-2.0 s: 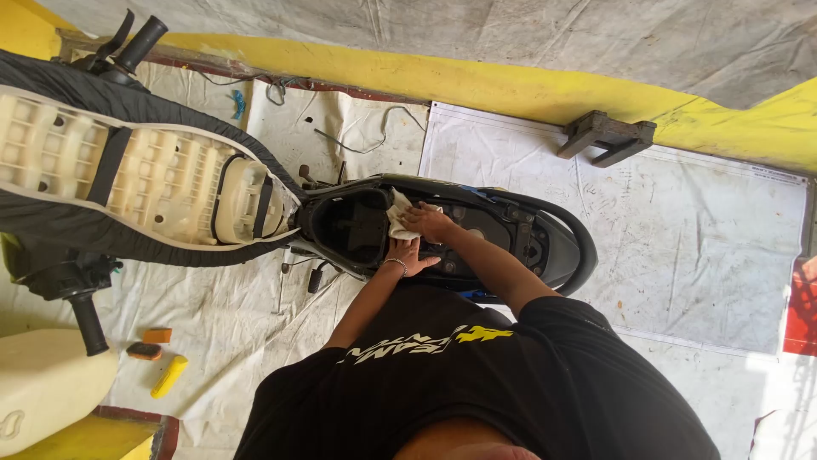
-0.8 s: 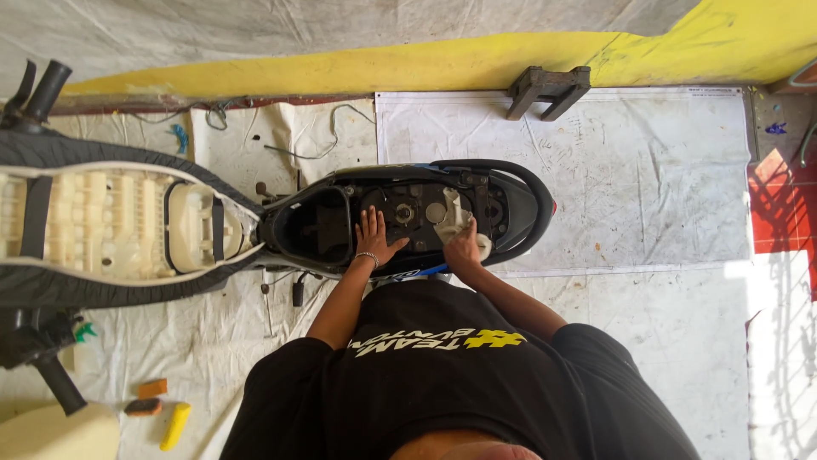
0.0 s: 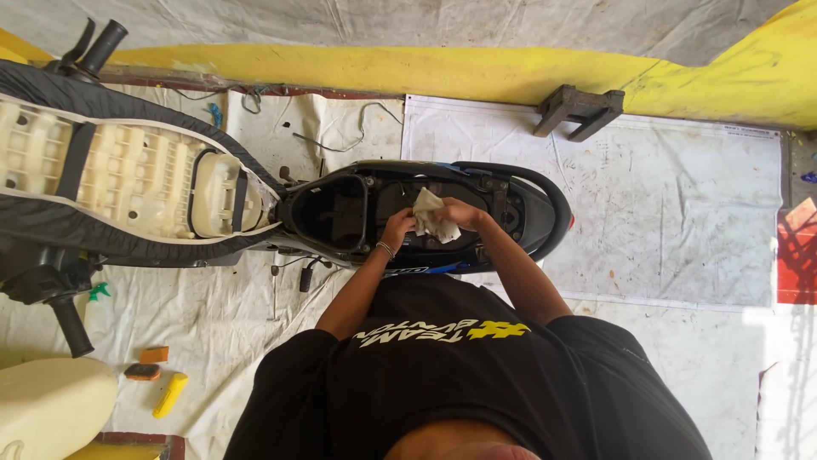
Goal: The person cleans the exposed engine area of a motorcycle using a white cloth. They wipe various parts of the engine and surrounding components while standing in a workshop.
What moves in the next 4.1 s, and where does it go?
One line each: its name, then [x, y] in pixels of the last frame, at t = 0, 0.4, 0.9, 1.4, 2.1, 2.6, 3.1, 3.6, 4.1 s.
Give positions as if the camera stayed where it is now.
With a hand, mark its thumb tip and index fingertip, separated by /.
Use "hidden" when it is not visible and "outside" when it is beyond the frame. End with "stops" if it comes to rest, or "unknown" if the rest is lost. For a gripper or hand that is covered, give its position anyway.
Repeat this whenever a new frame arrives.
white cloth: [431, 215] [444, 223] [407, 177] [398, 198] [474, 209] [456, 237] [446, 179] [427, 210] [462, 235]
left hand: [415, 213]/[424, 210] [435, 214]/[442, 209] [421, 224]/[399, 198] [417, 225]/[398, 205] [417, 230]/[400, 207] [415, 232]/[404, 210] [414, 235]/[406, 216] [404, 240]/[397, 217] [412, 236]/[403, 218]
right hand: [433, 217]/[427, 219] [443, 214]/[431, 207] [416, 194]/[408, 175] [404, 208]/[382, 202] [481, 226]/[462, 210] [442, 243]/[451, 229] [449, 186]/[449, 171] [418, 225]/[413, 208] [463, 251]/[451, 246]

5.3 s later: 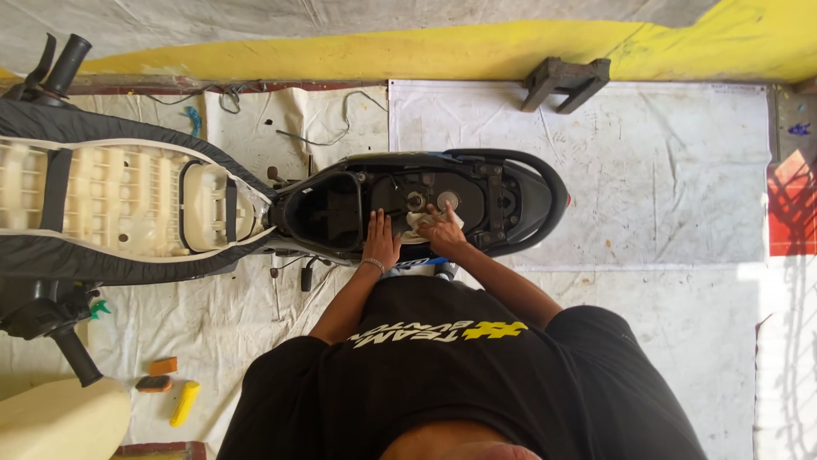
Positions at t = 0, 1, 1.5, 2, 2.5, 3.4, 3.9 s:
white cloth: [419, 226] [370, 188] [418, 179] [455, 204] [411, 237] [448, 180] [378, 187]
left hand: [400, 234]/[387, 213] [402, 227]/[388, 204] [402, 232]/[389, 209] [397, 239]/[392, 221] [404, 209]/[410, 206] [440, 183]/[464, 185] [381, 201]/[387, 177]
right hand: [433, 235]/[416, 229] [387, 188]/[365, 189] [441, 189]/[420, 184] [453, 227]/[457, 209] [413, 239]/[408, 239] [480, 208]/[480, 203] [479, 204]/[479, 200]

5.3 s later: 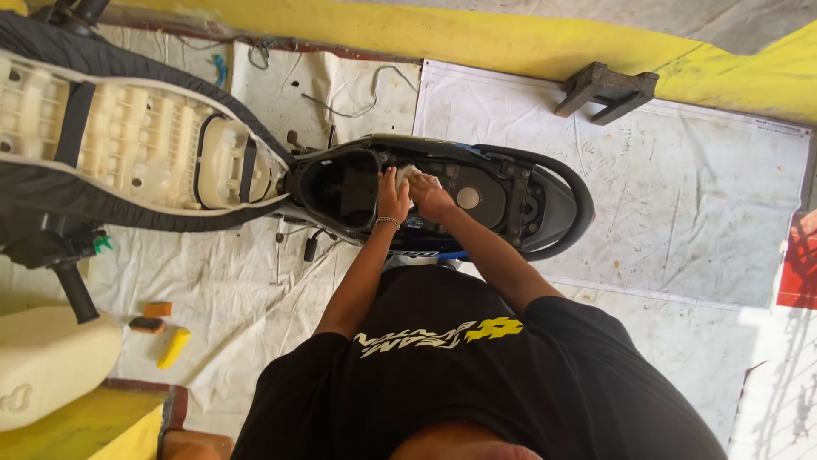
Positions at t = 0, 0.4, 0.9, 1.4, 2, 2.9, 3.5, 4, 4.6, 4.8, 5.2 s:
white cloth: [406, 178] [417, 225] [466, 205] [367, 173] [419, 167] [466, 204] [392, 149] [417, 194] [474, 164] [460, 150] [417, 170]
left hand: [406, 178]/[395, 165] [414, 189]/[408, 171] [422, 203]/[406, 174] [419, 201]/[407, 176] [418, 204]/[405, 180] [417, 207]/[407, 181] [411, 204]/[402, 175] [399, 212]/[400, 201] [404, 207]/[400, 190] [403, 207]/[401, 191] [419, 173]/[427, 173]
right hand: [420, 195]/[406, 175] [450, 229]/[423, 225] [493, 196]/[475, 190] [395, 169]/[369, 163] [449, 176]/[432, 162] [436, 228]/[441, 232] [407, 181]/[405, 156] [429, 214]/[419, 204] [488, 150]/[478, 145] [465, 175]/[454, 155] [437, 191]/[425, 182]

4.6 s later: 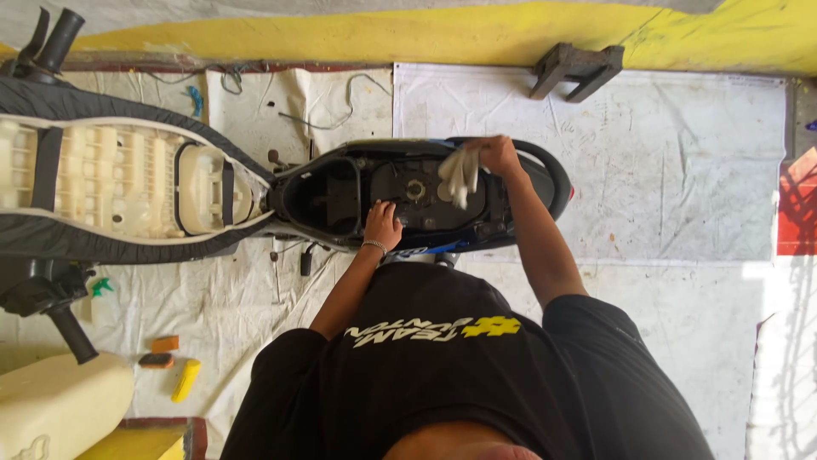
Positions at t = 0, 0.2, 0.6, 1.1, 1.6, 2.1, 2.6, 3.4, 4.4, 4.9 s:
white cloth: [462, 169] [447, 157] [406, 182] [426, 193] [441, 208] [425, 168] [421, 212] [412, 207] [390, 192] [403, 221]
left hand: [398, 219]/[393, 202] [397, 219]/[393, 203] [408, 184]/[416, 183] [413, 176]/[430, 173] [446, 201]/[446, 199] [405, 181]/[433, 167] [425, 218]/[423, 212] [421, 223]/[419, 210] [392, 214]/[390, 184] [415, 241]/[410, 211]
right hand: [475, 153]/[463, 150] [455, 180]/[442, 162] [428, 200]/[416, 193] [431, 208]/[443, 183] [445, 199]/[449, 186] [491, 194]/[492, 188] [489, 194]/[490, 189] [489, 201]/[491, 198] stops

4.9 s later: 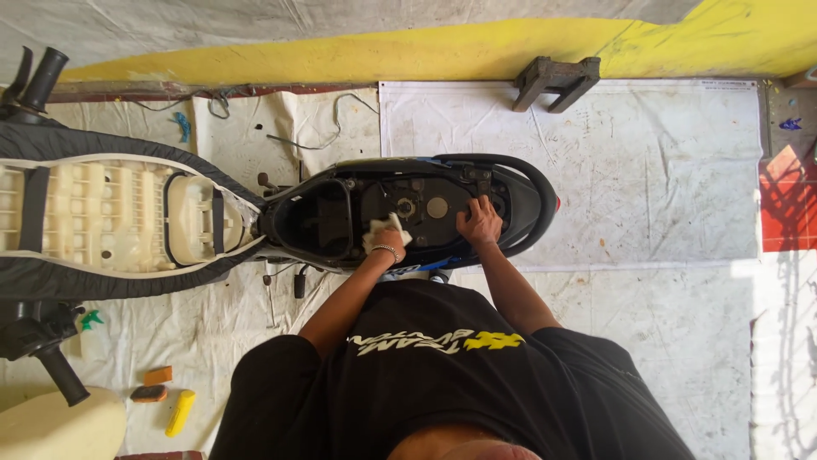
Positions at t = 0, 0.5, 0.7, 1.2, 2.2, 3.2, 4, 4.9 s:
white cloth: [387, 233] [398, 185] [374, 211] [396, 208] [393, 217] [375, 220] [417, 220] [386, 187]
left hand: [399, 251]/[393, 222] [388, 197]/[402, 181] [368, 230]/[374, 208] [396, 219]/[389, 197] [390, 230]/[390, 206] [377, 240]/[376, 217] [409, 210]/[424, 203] [408, 219]/[383, 202]
right hand: [464, 211]/[468, 204] [465, 211]/[467, 206] [466, 211]/[467, 205] [461, 211]/[464, 206] [460, 215]/[464, 203] [460, 210]/[468, 193] [430, 238]/[409, 205] [400, 199]/[377, 202]

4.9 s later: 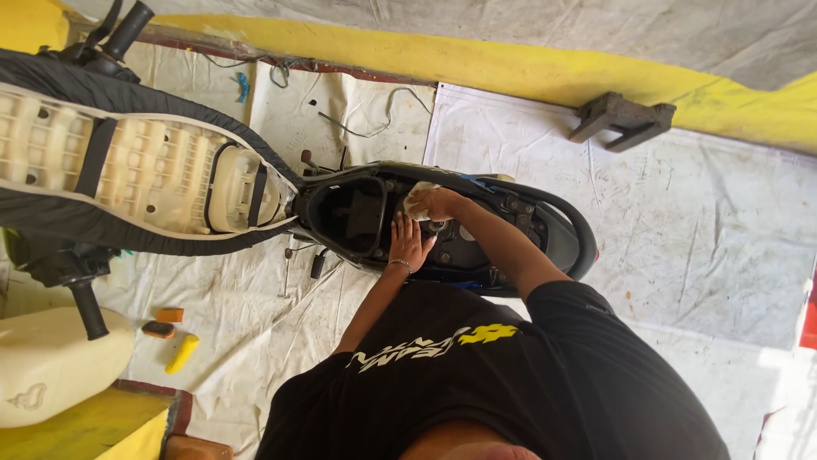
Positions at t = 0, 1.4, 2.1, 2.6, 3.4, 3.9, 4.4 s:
white cloth: [419, 199] [485, 256] [426, 245] [399, 186] [396, 190] [450, 202] [484, 229]
left hand: [435, 235]/[413, 213] [432, 245]/[417, 215] [415, 258]/[416, 218] [425, 239]/[412, 212] stops
right hand: [430, 214]/[407, 213] [459, 265]/[478, 241] [421, 228]/[420, 234] [407, 206]/[383, 191] [406, 205]/[390, 201] [467, 221]/[450, 207] [482, 253]/[480, 228]

